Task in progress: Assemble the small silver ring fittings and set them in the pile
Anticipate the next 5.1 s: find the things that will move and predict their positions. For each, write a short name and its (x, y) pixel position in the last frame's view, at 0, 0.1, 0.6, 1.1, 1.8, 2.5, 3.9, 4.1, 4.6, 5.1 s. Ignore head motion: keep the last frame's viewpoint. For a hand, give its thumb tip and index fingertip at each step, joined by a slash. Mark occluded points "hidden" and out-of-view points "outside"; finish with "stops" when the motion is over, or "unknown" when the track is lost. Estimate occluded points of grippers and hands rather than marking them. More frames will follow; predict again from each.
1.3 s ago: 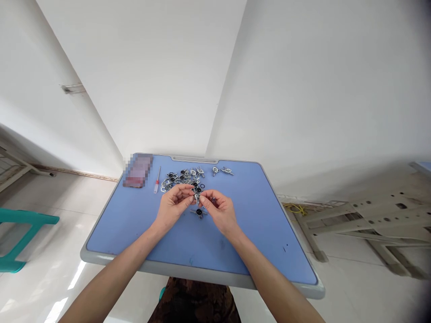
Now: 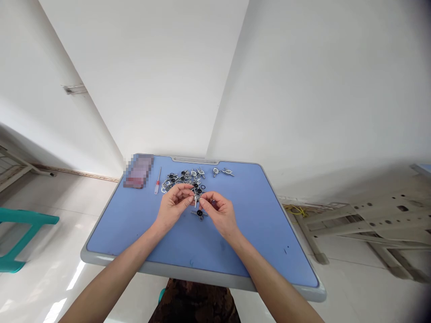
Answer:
left hand: (194, 197)/(193, 187) (194, 198)/(193, 187) (196, 199)/(197, 195) stops

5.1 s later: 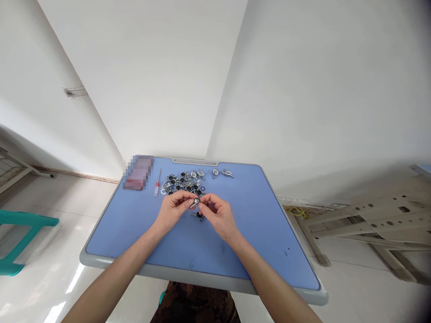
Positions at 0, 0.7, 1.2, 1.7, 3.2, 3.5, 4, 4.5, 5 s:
silver ring fitting with stem: (196, 202) (198, 201) (208, 211) stops
silver fitting with black center: (199, 215) (199, 215) (199, 215) (199, 215) (199, 215) (199, 215) (197, 212) (194, 210) (196, 207)
small screwdriver with red and clear handle: hidden hidden (214, 195) (212, 199) (210, 211) (210, 211) (216, 202) (211, 202) (212, 205)
left hand: (195, 200)/(197, 198) (195, 202)/(200, 197) (193, 200)/(198, 198) (193, 204)/(198, 205) (194, 204)/(200, 203) (192, 201)/(198, 197) (199, 219)/(203, 207) (198, 216)/(201, 205) (194, 202)/(196, 199)
right hand: (198, 203)/(200, 206) (198, 200)/(201, 203) (212, 188)/(211, 191) (210, 192)/(210, 196) (208, 220)/(209, 219) (210, 217)/(208, 219) (212, 205)/(212, 207) (208, 207)/(207, 206) (207, 212)/(208, 210)

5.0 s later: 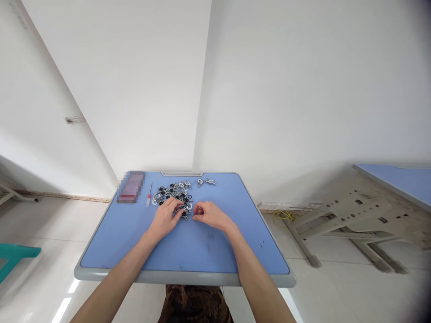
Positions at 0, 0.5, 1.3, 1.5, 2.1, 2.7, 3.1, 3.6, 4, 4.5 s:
silver ring fitting with rod: (182, 185) (182, 185) (182, 185) (182, 185) (182, 185) (181, 184) (182, 181) (186, 224) (185, 227) (184, 230)
left hand: (182, 209)/(184, 206) (174, 202)/(182, 200) (182, 218)/(188, 209) (185, 219)/(189, 212) (187, 213)/(188, 206) (177, 199)/(176, 205) (174, 199)/(176, 197) (171, 204)/(178, 196) (175, 207)/(181, 202) (179, 213)/(186, 213)
right hand: (195, 218)/(195, 216) (195, 211)/(196, 213) (195, 213)/(195, 214) (194, 215)/(193, 214) (192, 210)/(191, 209) (185, 186)/(179, 182) (183, 181)/(181, 182) (188, 220)/(186, 224) (183, 228)/(184, 231) (197, 198)/(193, 196)

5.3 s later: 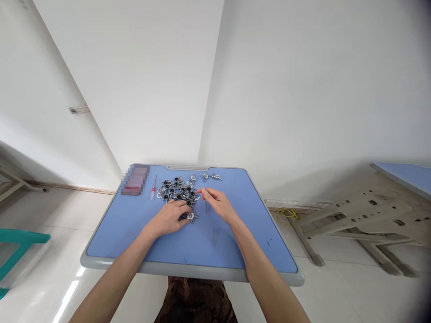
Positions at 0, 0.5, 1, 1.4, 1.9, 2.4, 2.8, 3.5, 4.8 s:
small screwdriver with red and clear handle: (204, 198) (198, 204) (197, 202) (195, 202) (193, 203) (192, 202) (192, 202) (193, 202) (195, 200)
right hand: (202, 190)/(197, 194) (197, 199)/(195, 202) (196, 201)/(193, 196) (196, 201)/(192, 196) (195, 203)/(187, 200) (194, 206)/(187, 192) (194, 203)/(188, 196) (196, 202)/(189, 196) (196, 198)/(191, 193)

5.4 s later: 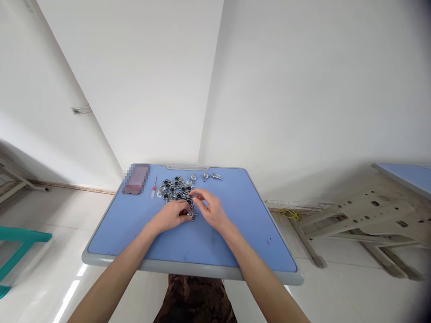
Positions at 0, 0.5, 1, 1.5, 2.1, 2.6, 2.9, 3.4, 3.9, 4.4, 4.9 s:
small screwdriver with red and clear handle: (195, 199) (187, 221) (185, 228) (187, 219) (193, 200) (196, 195) (206, 192) (197, 196) (195, 197) stops
left hand: (192, 217)/(190, 214) (182, 214)/(188, 214) (184, 214)/(191, 212) (185, 205)/(188, 206) (187, 201)/(187, 206) (190, 203)/(190, 201) (197, 219)/(191, 204) (192, 215)/(190, 210) stops
right hand: (196, 199)/(192, 194) (191, 207)/(184, 201) (185, 207)/(180, 210) (196, 198)/(194, 202) (195, 193)/(197, 192) (200, 189)/(198, 183) (207, 188)/(208, 182) (200, 197)/(195, 192) (200, 198)/(193, 194) (195, 201)/(188, 194) (198, 197)/(189, 189)

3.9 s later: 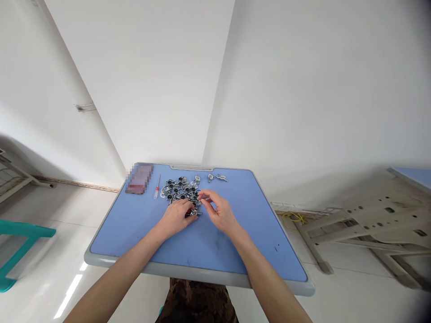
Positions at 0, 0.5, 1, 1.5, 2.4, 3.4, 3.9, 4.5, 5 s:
right hand: (204, 200)/(198, 196) (199, 203)/(192, 195) (202, 200)/(193, 191) (200, 199)/(195, 191) (202, 197)/(197, 193) (204, 198)/(196, 187) (204, 198)/(197, 186) (201, 199)/(197, 188) (206, 196)/(206, 184)

